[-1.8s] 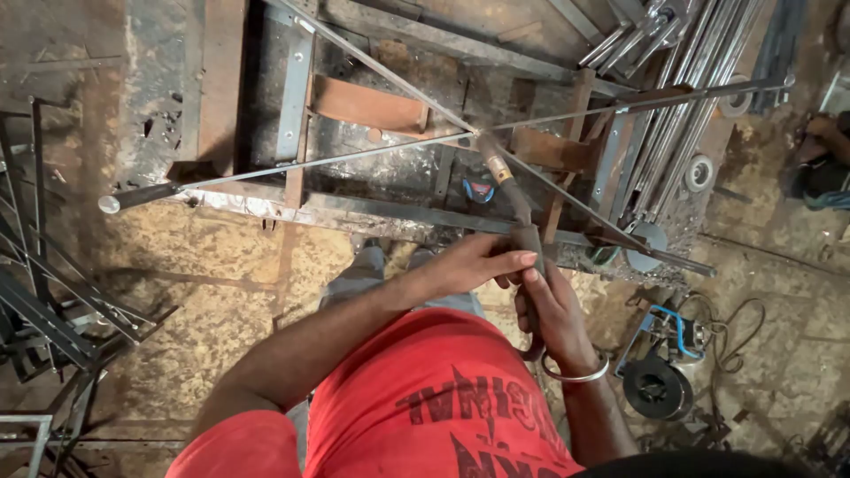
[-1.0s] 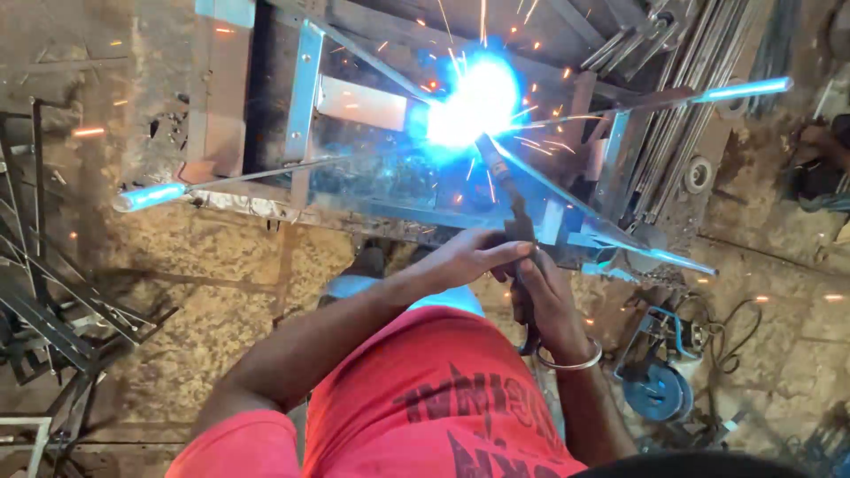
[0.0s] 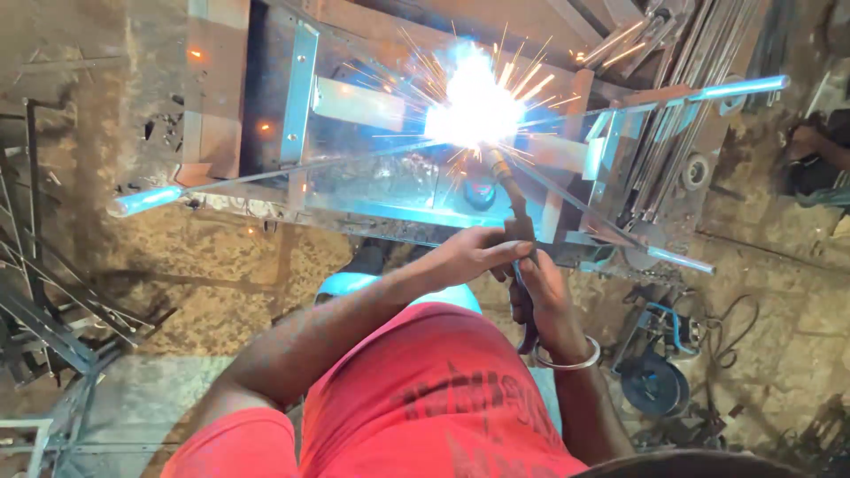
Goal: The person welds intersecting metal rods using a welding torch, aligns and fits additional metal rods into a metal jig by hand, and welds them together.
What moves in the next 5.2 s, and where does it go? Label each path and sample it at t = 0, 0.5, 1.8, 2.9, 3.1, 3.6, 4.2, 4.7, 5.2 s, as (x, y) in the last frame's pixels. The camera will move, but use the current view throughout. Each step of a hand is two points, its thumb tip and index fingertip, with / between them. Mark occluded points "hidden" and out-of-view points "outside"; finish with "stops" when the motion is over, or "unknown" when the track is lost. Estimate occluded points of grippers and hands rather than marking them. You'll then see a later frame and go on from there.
welding torch: (519, 223) (521, 225) (775, 229) (685, 187) (674, 186) (657, 187) stops
X-shaped metal cross frame: (474, 133) (474, 133) (474, 133) (474, 133) (467, 138) (472, 164) (198, 247) (86, 286) (59, 253)
left hand: (525, 245)/(526, 259) (526, 247)/(529, 258) (517, 232)/(510, 234) (172, 208)/(102, 215) (125, 160)/(126, 160) (67, 176)/(117, 192) outside outside (80, 408)/(102, 407)
right hand: (528, 257)/(512, 263) (529, 257)/(512, 265) (769, 256)/(751, 259) (709, 241)/(685, 234) (718, 224)/(686, 242) (781, 217)/(744, 235) outside outside outside

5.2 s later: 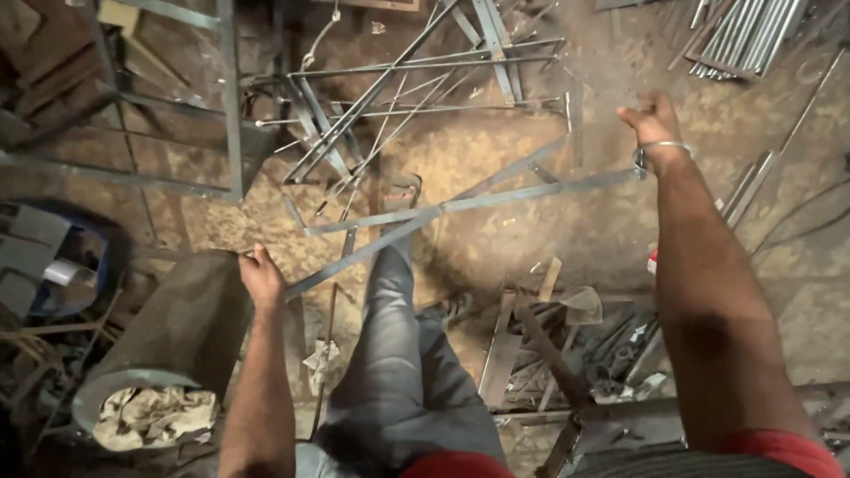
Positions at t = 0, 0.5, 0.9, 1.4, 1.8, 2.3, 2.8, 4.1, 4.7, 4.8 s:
X-shaped metal cross frame: (444, 207) (415, 118) (421, 146) stops
left hand: (260, 244)/(258, 252) (270, 168)/(233, 151) (360, 251)/(337, 229) (390, 257)/(374, 234) (475, 359)/(468, 331) outside outside outside outside outside
right hand: (613, 104)/(635, 84) (580, 35)/(606, 3) (443, 304)/(462, 273) (505, 375)/(511, 356) outside outside outside outside outside outside

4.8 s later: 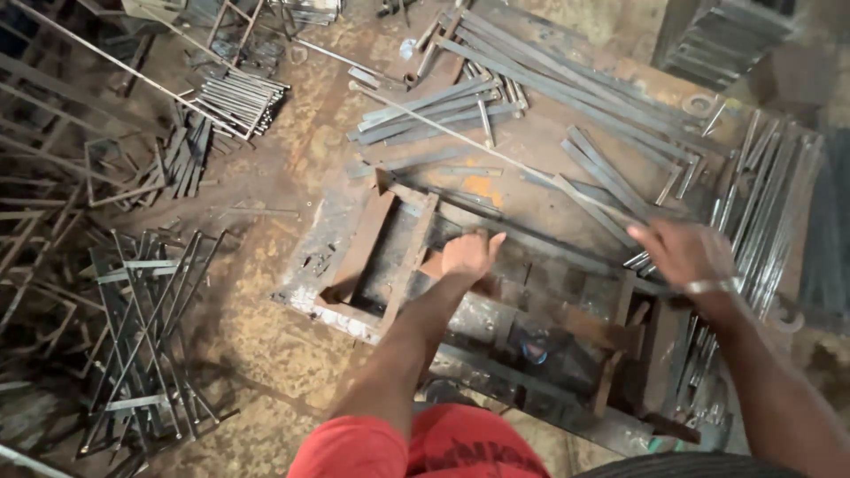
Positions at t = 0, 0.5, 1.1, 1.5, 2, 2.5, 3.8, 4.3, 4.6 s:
long flat metal bar with end pins: (578, 195) (537, 287) (507, 328) (509, 328) (523, 305) (525, 288) (532, 285) (537, 291) (537, 294)
left hand: (502, 236)/(482, 244) (408, 269)/(418, 273) (319, 261)/(291, 227) (319, 278)/(316, 268) (333, 291)/(330, 283) (312, 287)/(305, 282) (315, 286)/(311, 283) (324, 292)/(310, 274) (297, 295)/(302, 281)
right hand: (633, 233)/(652, 241) (619, 369)/(627, 359) (631, 406)/(638, 395) (652, 351)/(664, 347) (626, 321)/(641, 305) (620, 308)/(628, 305) (596, 299)/(607, 294) (592, 302)/(602, 299) (594, 305)/(606, 302)

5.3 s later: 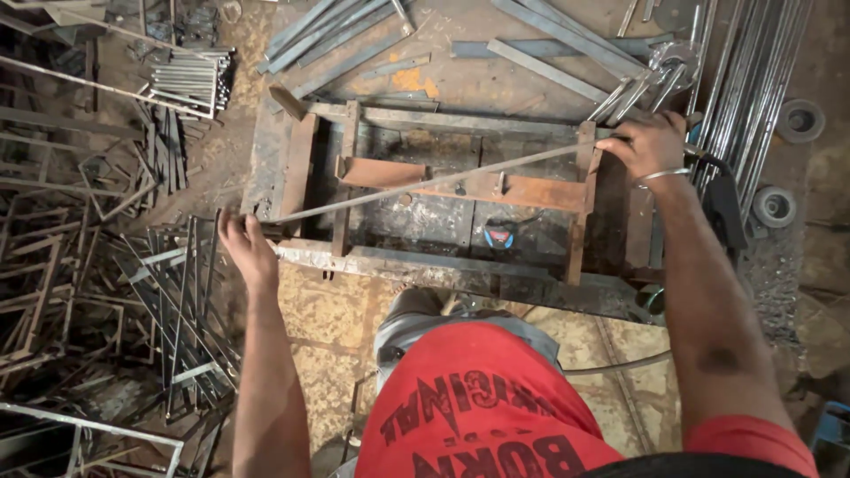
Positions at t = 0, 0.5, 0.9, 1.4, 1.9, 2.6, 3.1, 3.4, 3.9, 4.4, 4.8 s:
left hand: (254, 212)/(248, 206) (272, 207)/(270, 212) (284, 204)/(277, 212) (314, 205)/(293, 210) (317, 214)/(297, 208) (309, 221)/(285, 222) (314, 215)/(288, 219) (310, 215)/(287, 221) (308, 212)/(284, 213) (309, 212)/(286, 215) (319, 212)/(294, 214)
right hand: (598, 146)/(620, 138) (594, 149)/(618, 137) (595, 149)/(614, 135) (591, 155)/(619, 140) (592, 121)/(614, 99) (587, 100)/(609, 93) (638, 115)/(648, 107) (601, 150)/(588, 150) (606, 142)/(594, 147) (606, 131)/(594, 141) (612, 133)/(602, 143)

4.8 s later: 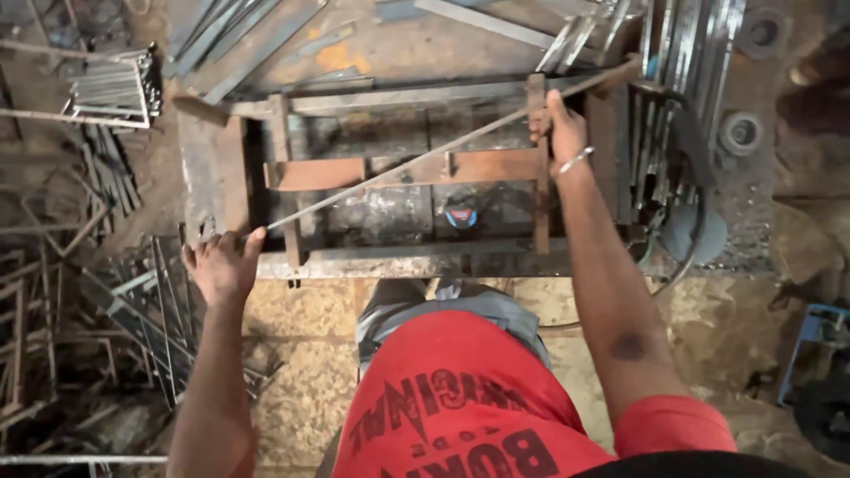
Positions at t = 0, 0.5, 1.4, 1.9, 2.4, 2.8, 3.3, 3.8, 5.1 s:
long flat metal bar with end pins: (418, 161) (417, 167) (446, 177) (426, 172) (436, 163) (436, 156) (434, 164) (419, 171) (413, 176)
left hand: (261, 234)/(236, 240) (293, 216)/(275, 239) (307, 272)/(297, 270) (293, 272)/(299, 259) (296, 230)/(286, 236) (294, 227)/(281, 233) (298, 232)/(281, 238) (290, 216)/(281, 216) (276, 213)/(275, 210)
right hand: (555, 93)/(547, 104) (551, 36)/(582, 9) (581, 24)/(590, 23) (576, 22)/(585, 33) (588, 129)/(606, 123) (569, 128)/(599, 101) (572, 129)/(592, 98) (627, 90)/(627, 93) (518, 69)/(547, 64)

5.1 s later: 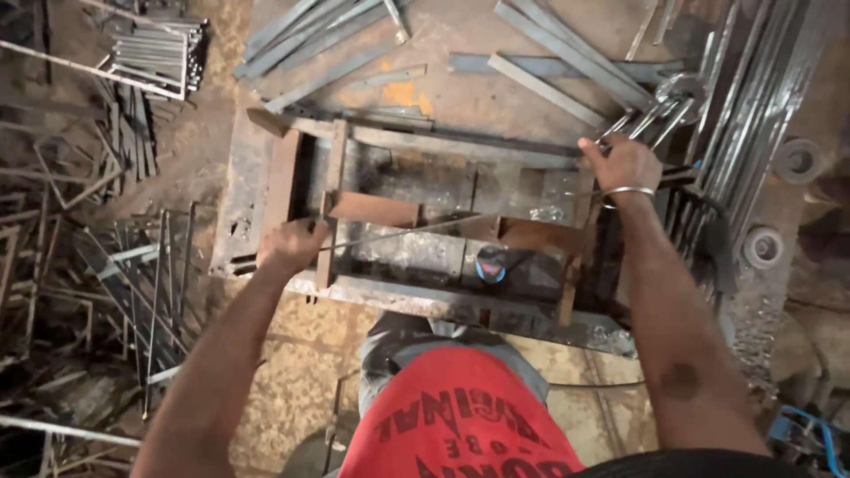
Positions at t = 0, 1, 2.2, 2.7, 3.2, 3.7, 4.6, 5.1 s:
long flat metal bar with end pins: (458, 222) (468, 215) (480, 217) (469, 216) (464, 219) (466, 219) (471, 229) (461, 236)
left hand: (316, 229)/(316, 226) (323, 217)/(308, 216) (395, 201)/(377, 196) (398, 200)/(380, 195) (398, 201)/(378, 195) (398, 201)/(379, 195) (385, 145)/(376, 144) (346, 93)/(335, 69)
right hand: (580, 143)/(606, 143) (589, 139)/(606, 137) (587, 140)/(605, 143) (594, 138)/(608, 138) (596, 138)/(611, 141) (554, 152)/(577, 156) (562, 154)/(587, 157) (563, 151)/(584, 159)

